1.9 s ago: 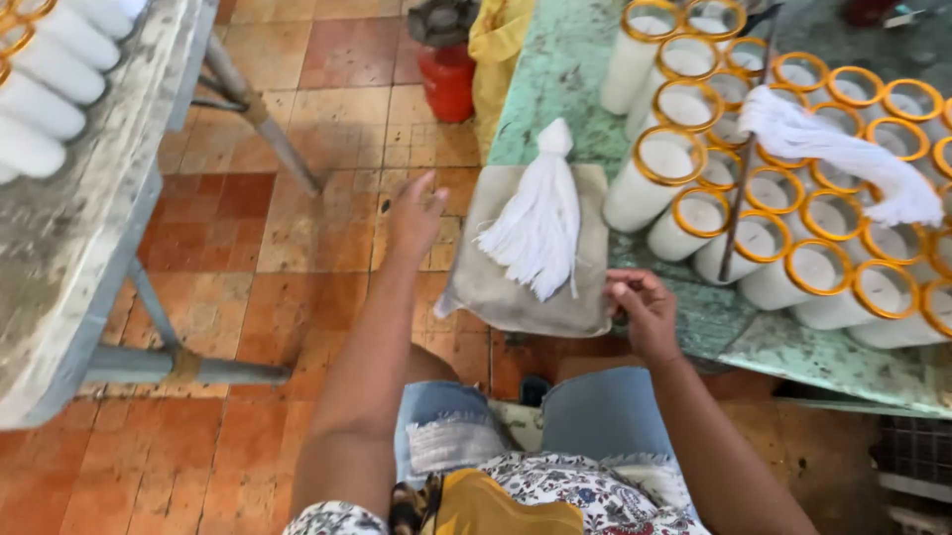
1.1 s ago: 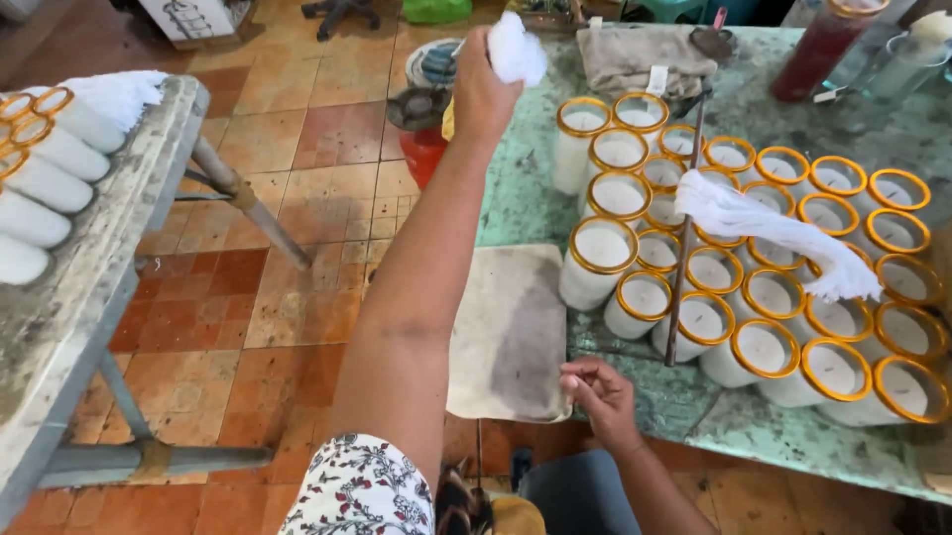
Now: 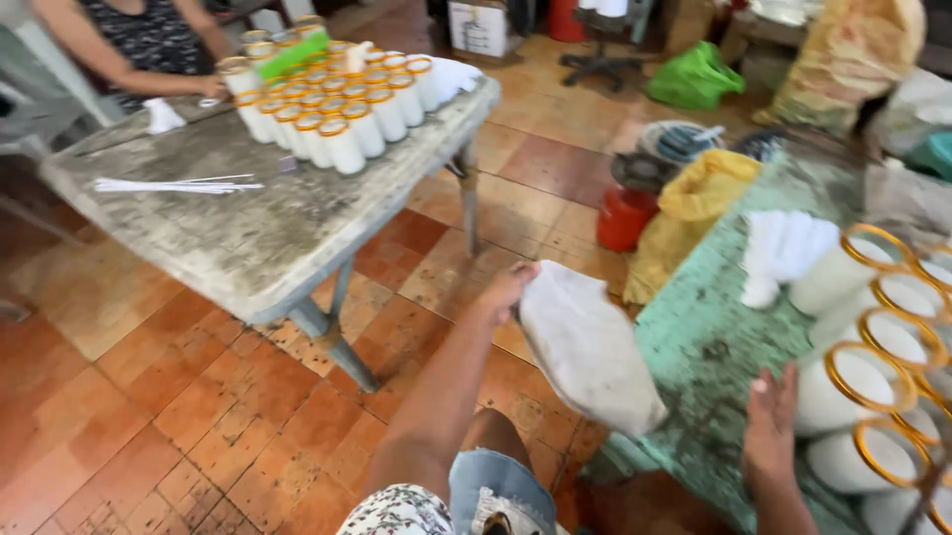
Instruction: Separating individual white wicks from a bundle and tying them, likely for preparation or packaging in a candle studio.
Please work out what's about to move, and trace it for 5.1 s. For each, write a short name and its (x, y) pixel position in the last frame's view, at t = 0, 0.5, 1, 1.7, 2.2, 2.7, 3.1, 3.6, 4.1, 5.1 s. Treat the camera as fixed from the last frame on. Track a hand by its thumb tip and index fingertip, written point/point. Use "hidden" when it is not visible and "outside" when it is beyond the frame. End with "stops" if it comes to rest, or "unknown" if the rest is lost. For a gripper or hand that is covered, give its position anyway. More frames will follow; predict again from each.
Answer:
beige-grey square cloth: (586, 348) (343, 405) (382, 386) (523, 408) (528, 363) (561, 362) (623, 394) (642, 411) (646, 445) (657, 369)
left hand: (538, 268)/(536, 271) (332, 382)/(330, 382) (367, 337)/(362, 342) (534, 350)/(528, 341) (506, 292)/(527, 308) (546, 327)/(597, 301) (533, 408)/(544, 321) (679, 358)/(652, 345) (660, 360)/(659, 365) (649, 332)/(679, 313)
right hand: (762, 383)/(792, 369) (713, 381)/(743, 365) (684, 382)/(703, 357) (593, 326)/(582, 324) (586, 268)/(586, 250) (612, 267)/(625, 238) (589, 386)/(611, 284) (639, 405)/(640, 354) (685, 456)/(689, 378) (782, 336)/(772, 314)

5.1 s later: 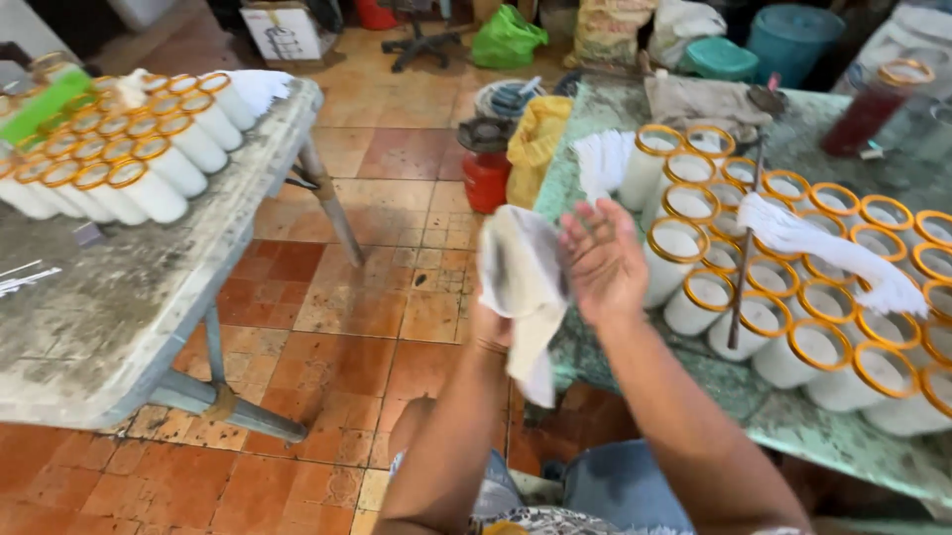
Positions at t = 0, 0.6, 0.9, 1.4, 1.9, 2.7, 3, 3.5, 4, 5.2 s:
beige-grey square cloth: (525, 290) (543, 331) (552, 313) (534, 328) (572, 304) (533, 299) (534, 235) (565, 284) (581, 313) (561, 305)
left hand: (506, 261)/(527, 236) (497, 347)/(472, 288) (577, 284)/(546, 264) (532, 284)/(534, 277) (552, 245)/(554, 244) (499, 216)/(498, 211) (462, 130)/(467, 127) (490, 314)/(491, 311) (554, 284)/(553, 286) (610, 308)/(615, 295)
right hand: (601, 224)/(590, 209) (505, 379)/(507, 273) (530, 352)/(518, 268) (574, 321)/(552, 275) (571, 257)/(563, 239) (654, 263)/(669, 259) (652, 189)/(672, 186) (640, 339)/(620, 335) (653, 309)/(671, 270) (644, 240)/(733, 169)

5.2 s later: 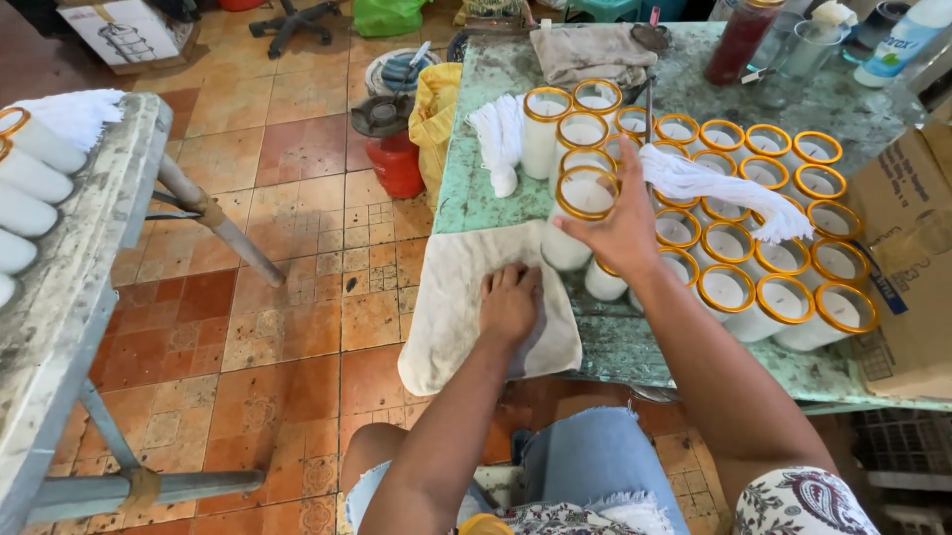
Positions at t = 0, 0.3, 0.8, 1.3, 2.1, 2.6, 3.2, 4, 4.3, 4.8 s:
knotted white wick bundle: (498, 140) (498, 140) (498, 140) (498, 140) (498, 140) (498, 140) (493, 125) (330, 242) (227, 353) (468, 318)
gold-rimmed white candle jar: (577, 215) (573, 213) (571, 228) (570, 236) stops
left hand: (537, 289)/(541, 274) (554, 298)/(561, 286) (521, 316)/(523, 306) (397, 300)/(397, 300) (468, 286)/(471, 261) (515, 278)/(507, 249) (504, 200)/(524, 186) (300, 209)/(299, 184) (215, 319)/(218, 294) (423, 273)/(429, 243)
right hand: (550, 223)/(623, 131) (547, 218)/(614, 127) (546, 239)/(598, 150) (508, 271)/(529, 207) (501, 340)/(504, 297) (509, 361)/(513, 305) (487, 353)/(495, 298) (447, 316)/(455, 275) (444, 314)/(456, 270) (465, 349)/(488, 232)

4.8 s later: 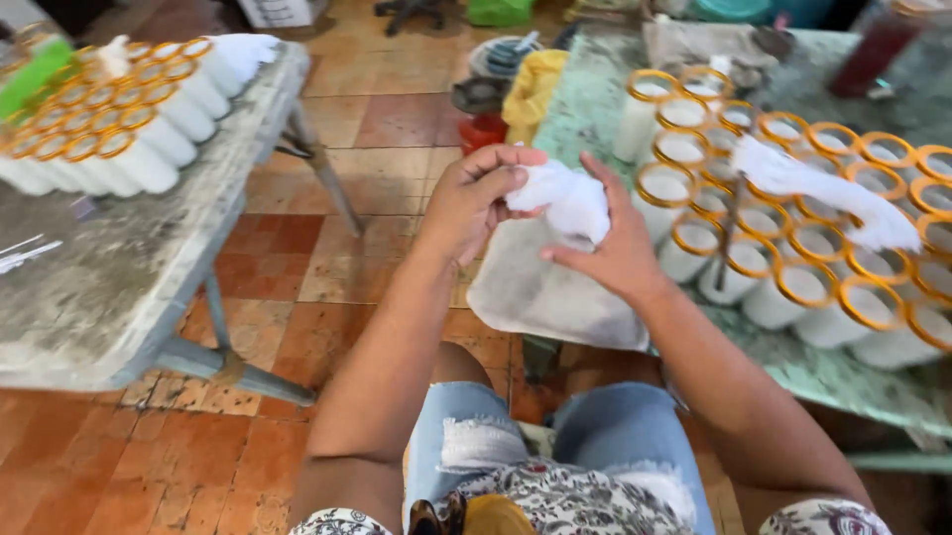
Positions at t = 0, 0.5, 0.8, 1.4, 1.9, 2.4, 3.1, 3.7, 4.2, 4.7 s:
knotted white wick bundle: (565, 201) (654, 290) (644, 286) (668, 296) (672, 286) (673, 284) (670, 282) (659, 285) (678, 292) (657, 286)
single white wick: hidden hidden hidden hidden hidden hidden hidden (570, 240) (460, 212) (498, 281)
left hand: (527, 172)/(535, 151) (621, 254)/(607, 244) (574, 247)/(566, 243) (531, 266)/(536, 265) (577, 241)/(574, 248) (584, 245)/(578, 256) (588, 245)/(587, 252) (551, 212)/(548, 215) (381, 156)/(378, 155) (625, 275)/(624, 258)
right hand: (543, 262)/(586, 159) (666, 328)/(676, 247) (657, 319)/(653, 267) (591, 284)/(598, 240) (590, 278)/(612, 236) (596, 274)/(617, 236) (595, 278)/(612, 238) (615, 300)/(626, 254) (610, 271)/(633, 251) (619, 295)/(649, 256)

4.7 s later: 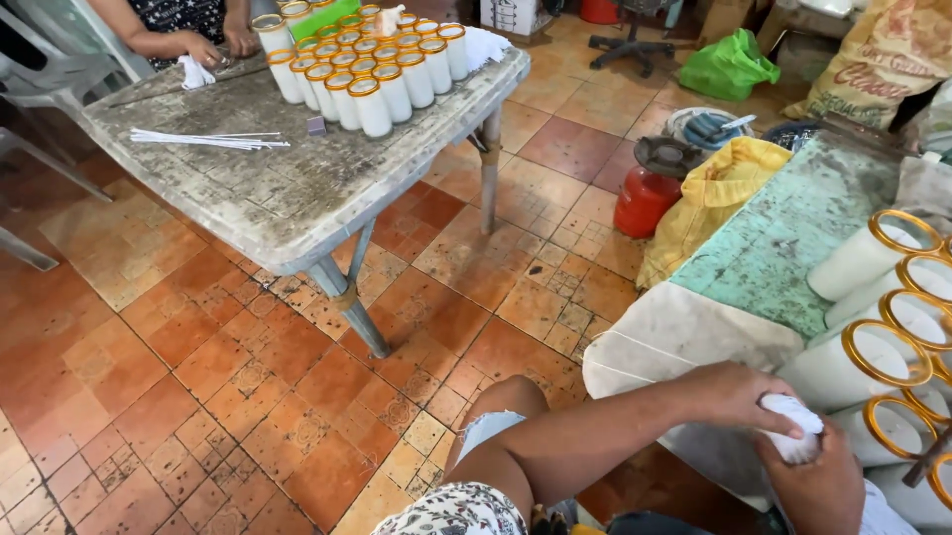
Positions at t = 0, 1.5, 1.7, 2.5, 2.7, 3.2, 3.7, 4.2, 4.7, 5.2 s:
knotted white wick bundle: (833, 468) (822, 489) (828, 491) (840, 493) (836, 498) (892, 520) stops
single white wick: (640, 361) (640, 361) (640, 361) (669, 369) (711, 376) (693, 375) (746, 358) (721, 399) (691, 363) (710, 376)
left hand: (798, 436)/(793, 411) (766, 433)/(756, 415) (794, 452)/(793, 431) (775, 404)/(777, 384) (739, 339)/(745, 331) (783, 353)/(805, 342) (732, 359)/(724, 366) (744, 358)/(770, 358) (773, 394)/(793, 391) (673, 337)/(676, 334)

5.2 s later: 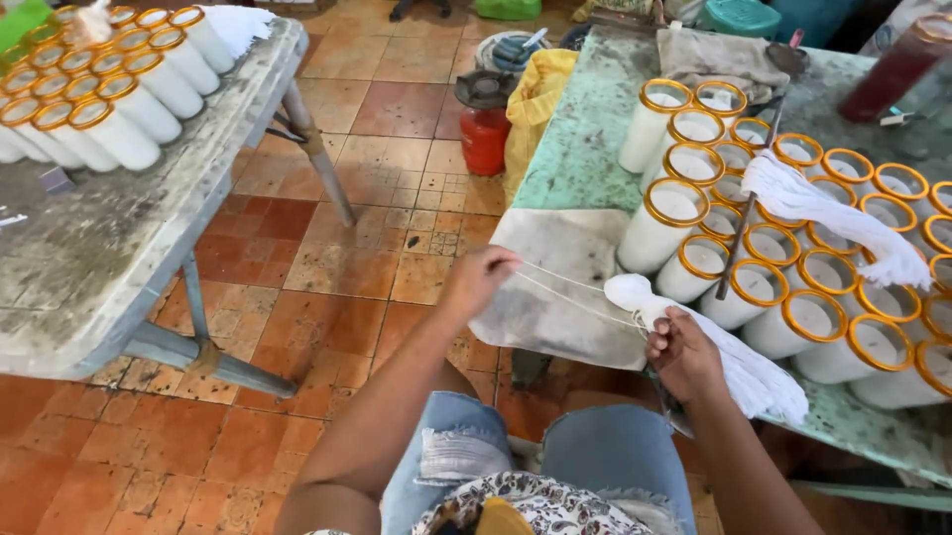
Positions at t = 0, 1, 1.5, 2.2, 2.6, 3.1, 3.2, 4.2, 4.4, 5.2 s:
single white wick: (568, 288) (570, 287) (571, 291) (548, 272) (574, 264) (576, 270) (581, 267) (578, 272) (580, 275) (588, 274)
left hand: (523, 270)/(525, 266) (511, 261)/(514, 260) (514, 269)/(515, 270) (461, 273)/(459, 271) (575, 261)/(583, 249) (573, 273)/(573, 266) (577, 271)/(578, 265) (569, 276)/(571, 270) (576, 278)/(576, 277) (575, 280)/(576, 275)
right hand: (675, 310)/(668, 313) (689, 321)/(682, 318) (691, 320)/(683, 317) (641, 286)/(646, 283) (570, 270)/(573, 260) (583, 267)/(586, 256) (590, 270)/(588, 268) (584, 272)/(582, 272) (583, 271)/(586, 266) (615, 258)/(602, 268)

